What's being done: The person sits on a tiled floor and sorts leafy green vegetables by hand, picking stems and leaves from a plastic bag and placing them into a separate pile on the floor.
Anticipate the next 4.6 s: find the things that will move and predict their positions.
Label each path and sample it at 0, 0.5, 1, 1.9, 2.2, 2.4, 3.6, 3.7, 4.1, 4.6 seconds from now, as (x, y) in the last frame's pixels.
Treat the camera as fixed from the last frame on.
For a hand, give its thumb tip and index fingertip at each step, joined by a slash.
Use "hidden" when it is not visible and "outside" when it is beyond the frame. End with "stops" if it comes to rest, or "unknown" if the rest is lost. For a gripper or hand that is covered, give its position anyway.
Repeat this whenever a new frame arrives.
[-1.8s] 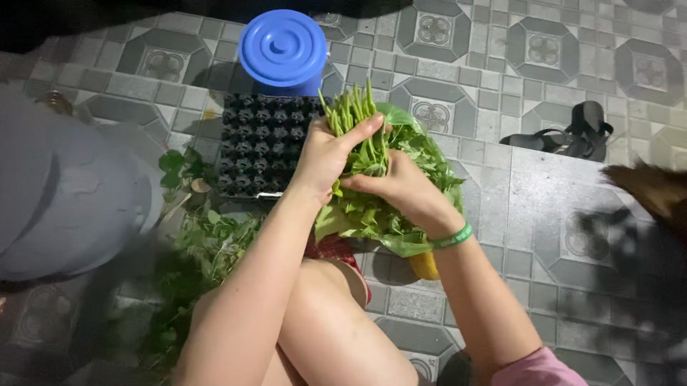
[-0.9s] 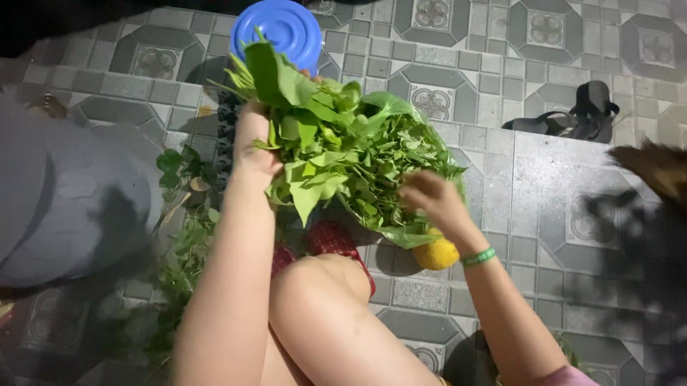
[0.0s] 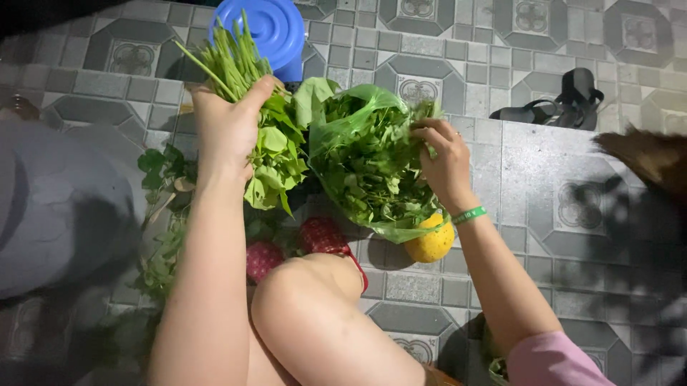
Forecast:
bunch of leafy green stems: (261, 116) (271, 118) (281, 124) (329, 155) (366, 166) (368, 167) (288, 127) (302, 132) (351, 151) (326, 132)
left hand: (270, 81)/(235, 70) (285, 82)/(258, 71) (297, 90)/(292, 85) (358, 146)/(351, 137) (380, 160)/(370, 146) (402, 160)/(393, 144) (323, 102)/(296, 74) (343, 105)/(314, 83) (392, 126)/(371, 103) (351, 89)/(332, 75)
right hand: (424, 145)/(411, 132) (430, 174)/(429, 161) (414, 175)/(425, 165) (418, 172)/(434, 129) (405, 165)/(426, 117) (403, 162)/(444, 107) (393, 140)/(390, 129) (391, 137)/(390, 122) (395, 135)/(386, 133) (383, 124)/(364, 114)

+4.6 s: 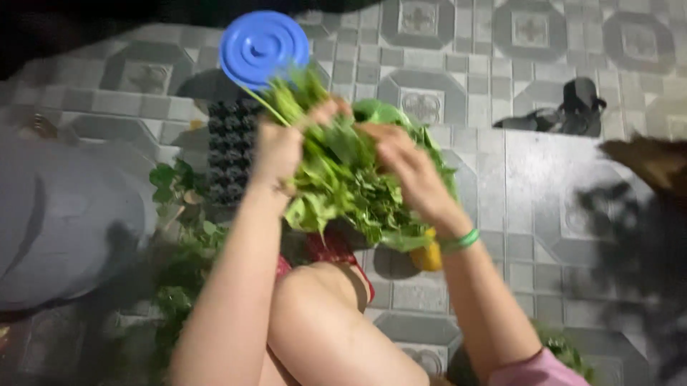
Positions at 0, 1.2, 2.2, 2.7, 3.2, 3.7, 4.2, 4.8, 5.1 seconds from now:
bunch of leafy green stems: (319, 148) (342, 174) (292, 141) (284, 143) (322, 165) (348, 173) (342, 169) (352, 178) (355, 179)
left hand: (340, 108)/(323, 96) (373, 156)/(361, 140) (309, 109)/(304, 96) (300, 110)/(300, 99) (355, 148)/(339, 134) (387, 150)/(372, 122) (367, 145)/(357, 120) (379, 156)/(367, 126) (388, 158)/(368, 125)
right hand: (371, 140)/(355, 131) (407, 162)/(408, 159) (393, 184)/(392, 183) (432, 173)/(423, 177) (438, 167)/(431, 167) (391, 122)/(386, 133) (377, 161)/(397, 124) (384, 155)/(392, 128) (408, 144)/(418, 115)

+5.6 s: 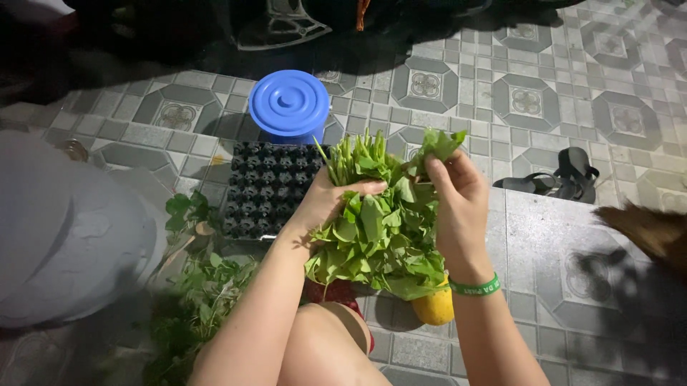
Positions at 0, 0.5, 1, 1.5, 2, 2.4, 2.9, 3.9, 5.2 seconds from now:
bunch of leafy green stems: (360, 206) (350, 199) (229, 206) (221, 224) (281, 219) (252, 176) (213, 172) (282, 197) (249, 169)
left hand: (384, 189)/(377, 167) (379, 182)/(372, 159) (226, 181)/(215, 162) (237, 188)/(227, 161) (291, 193)/(294, 166) (235, 145)/(238, 144) (214, 135)/(207, 127) (312, 186)/(312, 156) (253, 130)/(239, 118)
right hand: (430, 160)/(427, 148) (401, 152)/(396, 146) (322, 145)/(321, 154) (181, 264)/(198, 192) (270, 238)/(285, 178) (367, 264)/(355, 233) (421, 213)/(415, 204) (387, 179)/(376, 189) (392, 203)/(398, 188)

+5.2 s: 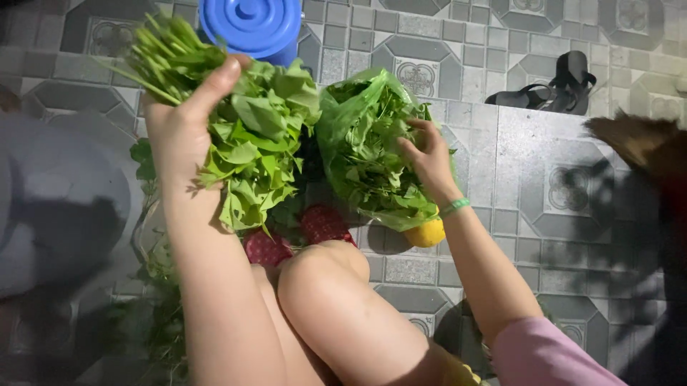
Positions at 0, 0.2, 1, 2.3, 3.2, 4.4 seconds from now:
bunch of leafy green stems: (238, 120) (251, 122) (269, 139) (216, 122) (231, 119) (240, 127)
left hand: (237, 65)/(212, 45) (269, 78)/(242, 53) (293, 100)/(276, 78) (226, 84)/(168, 83) (241, 83)/(180, 78) (254, 93)/(200, 87)
right hand: (399, 140)/(405, 123) (411, 158)/(416, 147) (451, 146)/(437, 146) (365, 150)/(362, 144) (416, 157)/(435, 142) (437, 154)/(436, 149)

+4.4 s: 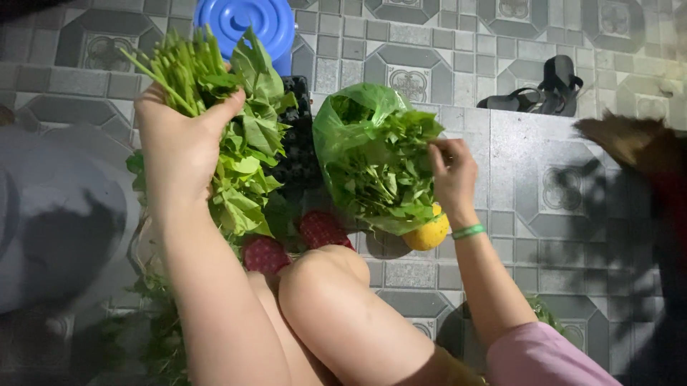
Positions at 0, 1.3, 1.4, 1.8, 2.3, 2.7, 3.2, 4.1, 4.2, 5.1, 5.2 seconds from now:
bunch of leafy green stems: (228, 127) (334, 167) (332, 162) (328, 163) (344, 173) (348, 176) (347, 180) (325, 149) (328, 151) (235, 112) (238, 113)
left hand: (239, 93)/(186, 89) (356, 175)/(350, 123) (357, 175)/(349, 133) (351, 166)/(343, 132) (365, 188)/(357, 149) (375, 184)/(362, 164) (374, 193)/(381, 154) (364, 124)/(350, 66) (361, 126)/(353, 76) (214, 60)/(207, 44) (222, 62)/(196, 43)
right hand: (429, 150)/(427, 144) (371, 120)/(366, 97) (368, 132)/(377, 67) (372, 166)/(384, 131) (379, 146)/(402, 91) (393, 138)/(385, 127) (390, 126)/(358, 103) (378, 99)/(331, 54) (387, 102)/(337, 25) (389, 184)/(401, 182) (385, 188)/(400, 183)

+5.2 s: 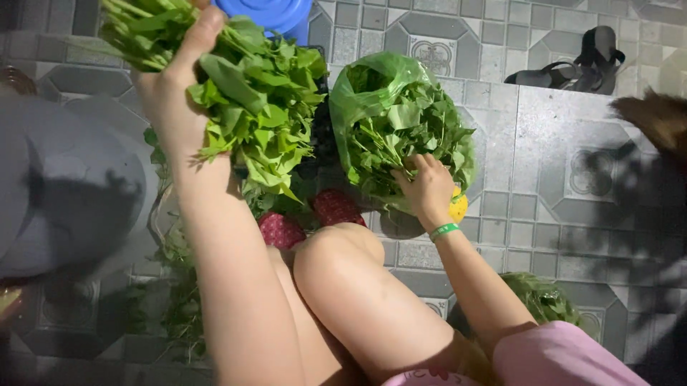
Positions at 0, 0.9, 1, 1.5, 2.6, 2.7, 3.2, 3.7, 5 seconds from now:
bunch of leafy green stems: (234, 84) (245, 93) (271, 111) (338, 144) (334, 135) (340, 137) (349, 147) (257, 98) (254, 93)
left hand: (213, 25)/(188, 5) (253, 37)/(229, 21) (299, 69)/(291, 39) (368, 140)/(359, 115) (365, 97)/(352, 67) (379, 88)/(368, 60) (391, 103)/(384, 60) (245, 68)/(256, 51) (234, 47)/(226, 31)
right hand: (394, 171)/(409, 165) (458, 128)/(449, 134) (464, 124)/(456, 124) (407, 123)/(422, 129) (334, 163)/(353, 134) (340, 158)/(337, 118) (330, 164)/(360, 83) (417, 121)/(419, 116) (452, 137)/(444, 135)

